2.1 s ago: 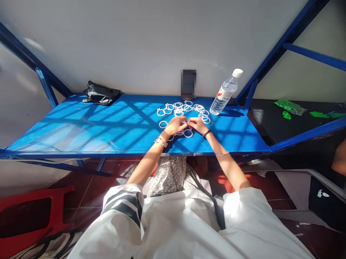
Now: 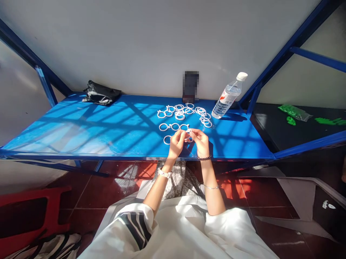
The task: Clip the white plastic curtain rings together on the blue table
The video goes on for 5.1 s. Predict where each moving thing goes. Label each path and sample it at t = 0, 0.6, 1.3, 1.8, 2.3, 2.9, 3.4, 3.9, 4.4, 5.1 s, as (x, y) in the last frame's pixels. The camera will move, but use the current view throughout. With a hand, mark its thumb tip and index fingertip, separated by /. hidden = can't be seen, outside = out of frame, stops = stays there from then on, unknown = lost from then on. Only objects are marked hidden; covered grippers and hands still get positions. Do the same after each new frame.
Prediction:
left hand: (186, 132)/(187, 136) (187, 133)/(188, 129) (188, 134)/(188, 129) (187, 133)/(188, 128) (187, 134)/(189, 129) (188, 135)/(190, 130) (188, 135)/(190, 131) (189, 134)/(190, 127) (189, 134)/(190, 127) (189, 134)/(190, 132)

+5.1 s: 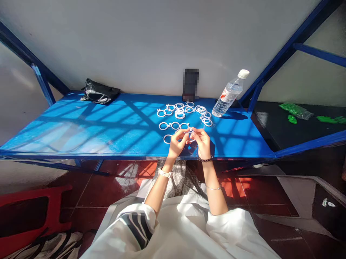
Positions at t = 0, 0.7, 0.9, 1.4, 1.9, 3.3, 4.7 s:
white plastic curtain ring with clip: (191, 135) (189, 135) (190, 135) (190, 137) (192, 137) (197, 130) (195, 134)
left hand: (189, 134)/(191, 131) (188, 134)/(190, 131) (188, 134)/(189, 131) (188, 134)/(189, 131) (190, 134)/(190, 132) (174, 128)/(175, 132) (197, 138)/(192, 145)
right hand: (192, 133)/(192, 131) (190, 134)/(192, 132) (190, 134)/(191, 132) (192, 132)/(191, 132) (195, 131)/(194, 131) (205, 128)/(202, 130) (200, 129)/(199, 131)

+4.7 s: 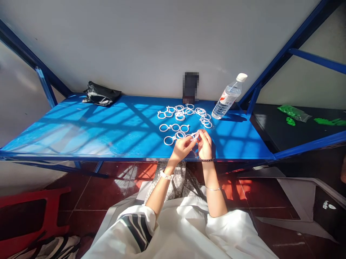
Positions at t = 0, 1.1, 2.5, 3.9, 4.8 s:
white plastic curtain ring with clip: (195, 136) (191, 133) (193, 145) (192, 142) (191, 139)
left hand: (197, 140)/(192, 147) (188, 134)/(187, 147) (193, 140)/(186, 152) (192, 137)/(187, 152) (192, 136)/(187, 149)
right hand: (200, 131)/(199, 133) (194, 133)/(193, 131) (193, 141)/(197, 145) (193, 140)/(195, 144) (192, 137)/(194, 139)

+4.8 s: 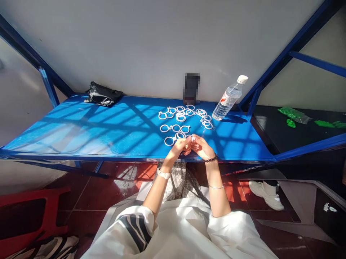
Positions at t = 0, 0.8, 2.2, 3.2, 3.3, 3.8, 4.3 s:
left hand: (192, 137)/(188, 150) (192, 138)/(184, 149) (190, 134)/(186, 147) (189, 135)/(188, 138) (190, 136)/(189, 139) (194, 140)/(191, 141) (194, 139)/(188, 134)
right hand: (193, 138)/(194, 140) (192, 138)/(196, 143) (193, 134)/(194, 138) (195, 134)/(193, 133) (196, 133)/(192, 132) stops

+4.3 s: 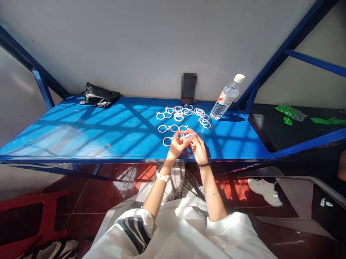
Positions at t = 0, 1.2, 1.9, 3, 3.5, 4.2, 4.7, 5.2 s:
left hand: (192, 139)/(187, 133) (191, 139)/(181, 139) (190, 138)/(184, 133) (189, 137)/(186, 128) (189, 137)/(187, 130) (187, 135)/(185, 130) (187, 135)/(186, 128) (192, 140)/(186, 130)
right hand: (194, 134)/(188, 130) (191, 136)/(191, 137) stops

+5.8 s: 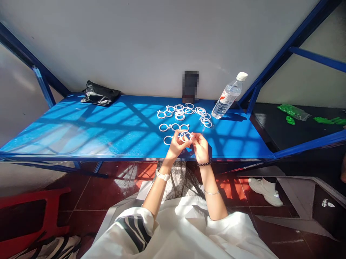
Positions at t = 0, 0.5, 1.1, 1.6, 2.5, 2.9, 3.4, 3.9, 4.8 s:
left hand: (193, 140)/(187, 132) (193, 141)/(186, 133) (192, 139)/(189, 128) (186, 135)/(185, 126) (186, 134)/(187, 127) (190, 136)/(190, 130) (192, 139)/(192, 136) (193, 140)/(192, 136) (187, 135)/(188, 130)
right hand: (192, 136)/(192, 136) (192, 137)/(193, 137) (192, 137)/(193, 136) (190, 137)/(192, 136) (187, 139)/(190, 136) (188, 140)/(192, 134) (188, 140)/(193, 135) (187, 141)/(194, 137) (185, 140)/(190, 143)

